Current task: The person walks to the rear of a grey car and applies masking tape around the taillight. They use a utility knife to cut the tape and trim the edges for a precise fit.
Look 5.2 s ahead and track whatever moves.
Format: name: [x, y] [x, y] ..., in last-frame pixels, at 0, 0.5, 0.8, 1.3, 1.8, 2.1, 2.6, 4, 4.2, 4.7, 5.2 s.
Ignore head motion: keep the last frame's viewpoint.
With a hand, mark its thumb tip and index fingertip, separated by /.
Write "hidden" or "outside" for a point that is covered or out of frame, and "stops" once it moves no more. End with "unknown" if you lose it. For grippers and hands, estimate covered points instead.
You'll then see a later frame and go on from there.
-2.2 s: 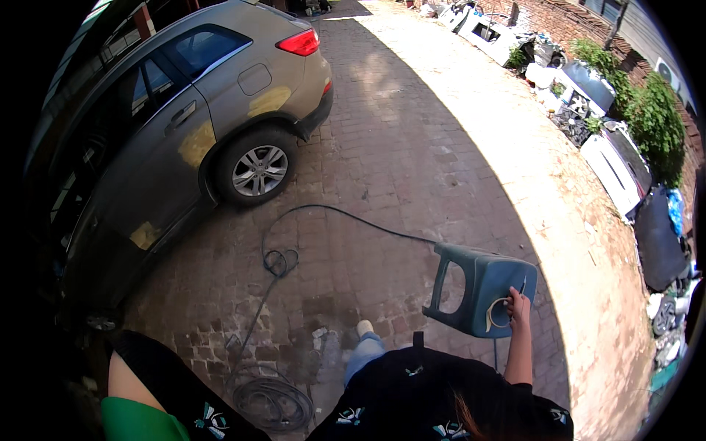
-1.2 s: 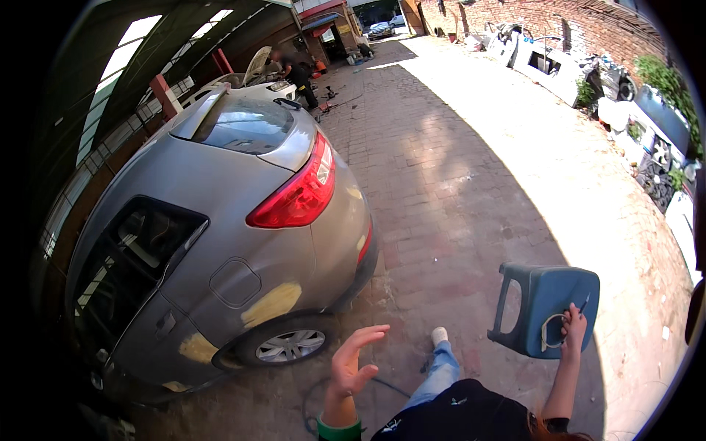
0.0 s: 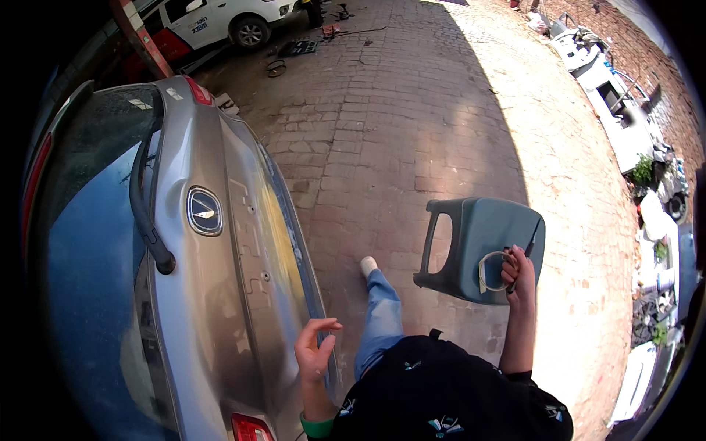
grey-green plastic stool: [481, 249] [370, 93] [324, 53] [265, 47] [223, 51] [194, 65] [154, 98] [141, 177] [147, 179] stops
roll of cream masking tape: [494, 271] [406, 115] [345, 68] [280, 52] [240, 51] [209, 61] [163, 92] [149, 167] [154, 170] stops
slim utility knife: [528, 249] [427, 83] [356, 46] [279, 41] [240, 43] [206, 56] [159, 92] [145, 175] [150, 177] [153, 178] [151, 171]
left hand: [337, 336]/[337, 320] [335, 125]/[337, 115] [320, 85]/[309, 87] [271, 63]/[259, 74] [232, 60]/[219, 71] [203, 71]/[192, 82] [165, 100]/[160, 115] [154, 126]/[154, 133] stops
right hand: [516, 248]/[512, 252] [420, 88]/[417, 94] [349, 52]/[350, 57] [276, 45]/[278, 50] [238, 46]/[239, 49] [205, 59]/[207, 62] [159, 95]/[161, 94] [146, 175]/[147, 172] [152, 177]/[153, 175] [154, 179]/[156, 177] [152, 172]/[154, 173]

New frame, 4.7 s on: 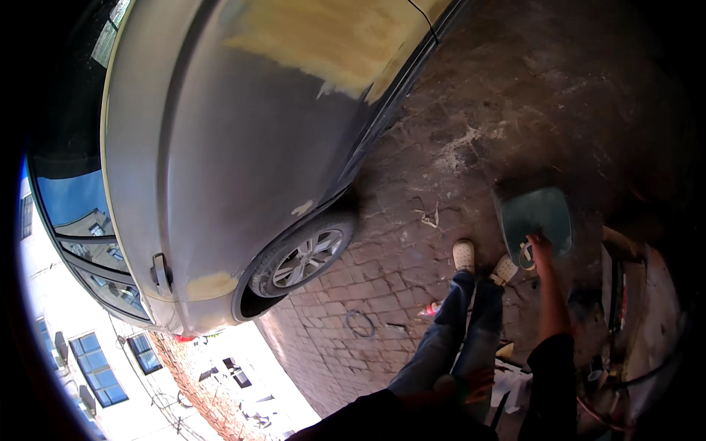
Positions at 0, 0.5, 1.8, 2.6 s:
grey-green plastic stool: [534, 220] [533, 225] hidden [508, 236]
roll of cream masking tape: [527, 255] [511, 275] [435, 224] [403, 245]
slim utility knife: [541, 235] [537, 257] [406, 182] [390, 266]
left hand: [487, 396]/[497, 383] [458, 400]/[472, 392] [436, 199]/[451, 200] [397, 254]/[400, 245]
right hand: [530, 235]/[530, 242] [528, 257]/[518, 257] [408, 186]/[411, 194] [538, 229]/[516, 205]

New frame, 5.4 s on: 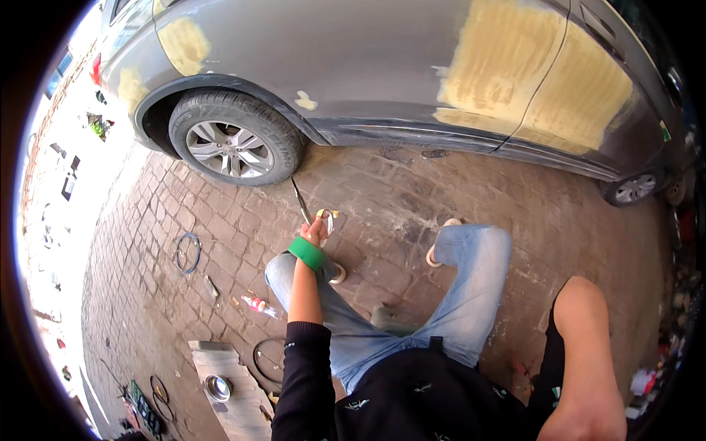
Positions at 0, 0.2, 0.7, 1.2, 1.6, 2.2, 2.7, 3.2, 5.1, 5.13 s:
roll of cream masking tape: [328, 222] [325, 222] [300, 185] [289, 180] [292, 177] [298, 175] [295, 177] [302, 182] [390, 233] [387, 232]
slim utility knife: [302, 205] [301, 206] [266, 183] [261, 186] [264, 182] [270, 181] [271, 185] [279, 188] hidden hidden
left hand: [319, 216]/[327, 216] [319, 216]/[326, 215] [289, 180]/[297, 175] [278, 177]/[286, 172] [281, 174]/[288, 170] [287, 172]/[294, 169] [284, 174]/[290, 170] [290, 177]/[295, 176] [395, 240]/[395, 237] [394, 239]/[394, 236]

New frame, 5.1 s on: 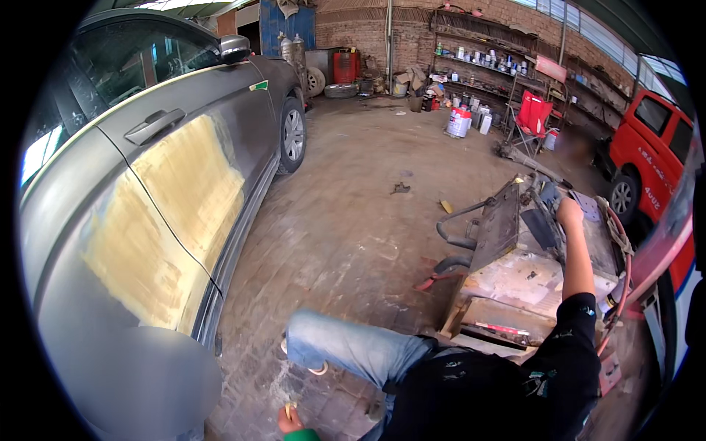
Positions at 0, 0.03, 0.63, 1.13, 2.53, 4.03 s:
roll of cream masking tape: [289, 411] [289, 413] [274, 414] [269, 427] outside outside
left hand: [296, 408]/[294, 407] [295, 409]/[293, 408] [275, 411]/[273, 413] [271, 424]/[269, 425] outside outside
right hand: [561, 206]/[562, 206] [559, 204]/[560, 203] [425, 312]/[428, 313] [419, 308]/[423, 308] [347, 421]/[344, 420] outside

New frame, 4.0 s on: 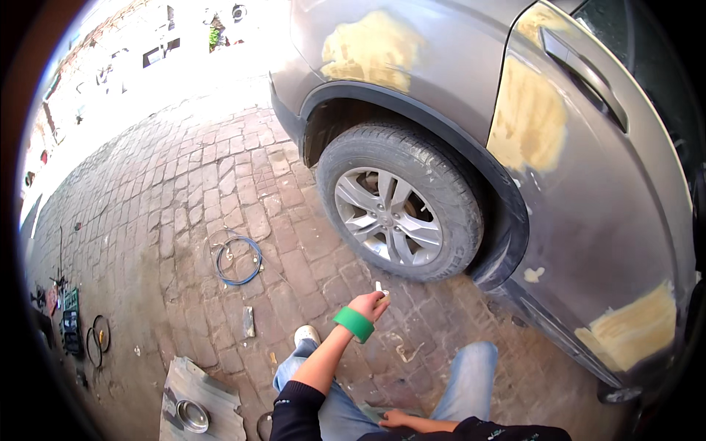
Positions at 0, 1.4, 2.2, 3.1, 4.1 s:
grey-green plastic stool: [375, 417] hidden [379, 411] [333, 372] [327, 366]
roll of cream masking tape: [381, 293] [400, 382] [306, 297] [252, 252] [250, 298]
left hand: [389, 303]/[385, 297] [372, 371]/[371, 355] [290, 291]/[292, 288] [245, 238]/[247, 237] [243, 293]/[240, 292]
right hand: [375, 423]/[384, 419] [401, 410]/[410, 407] [359, 428]/[373, 420] [317, 369]/[331, 363] [291, 360]/[291, 342]

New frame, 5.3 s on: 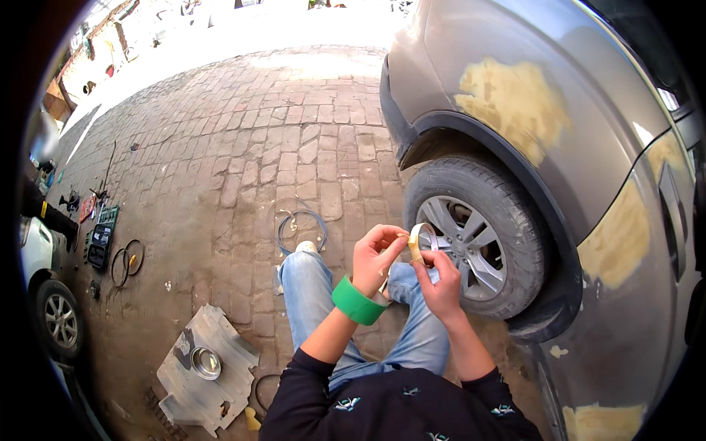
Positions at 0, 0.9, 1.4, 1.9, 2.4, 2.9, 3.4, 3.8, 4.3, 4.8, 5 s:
grey-green plastic stool: [354, 359] [354, 359] [354, 359] [354, 359] [354, 359] [351, 348] [320, 294] [317, 287] stops
roll of cream masking tape: [422, 245] [367, 258] [400, 259] [388, 261] [307, 225] [293, 209] [277, 174] [294, 178] [299, 184] [297, 160] [312, 118]
left hand: [404, 239]/[402, 229] [300, 259]/[305, 242] [353, 262]/[345, 250] [368, 262]/[366, 258] [303, 223]/[301, 222] [287, 206]/[285, 207] [272, 171]/[272, 170] [294, 175]/[294, 170] [297, 179]/[300, 174] [294, 157]/[295, 155] [309, 119]/[309, 119]
right hand: [416, 264]/[420, 257] [361, 268]/[367, 266] [385, 270]/[393, 266] [378, 277]/[383, 267] [339, 318]/[351, 306] [317, 359]/[330, 361] [302, 304]/[317, 306] [297, 207]/[304, 192] [303, 190]/[306, 182] [293, 173]/[295, 161] [307, 133]/[312, 120]

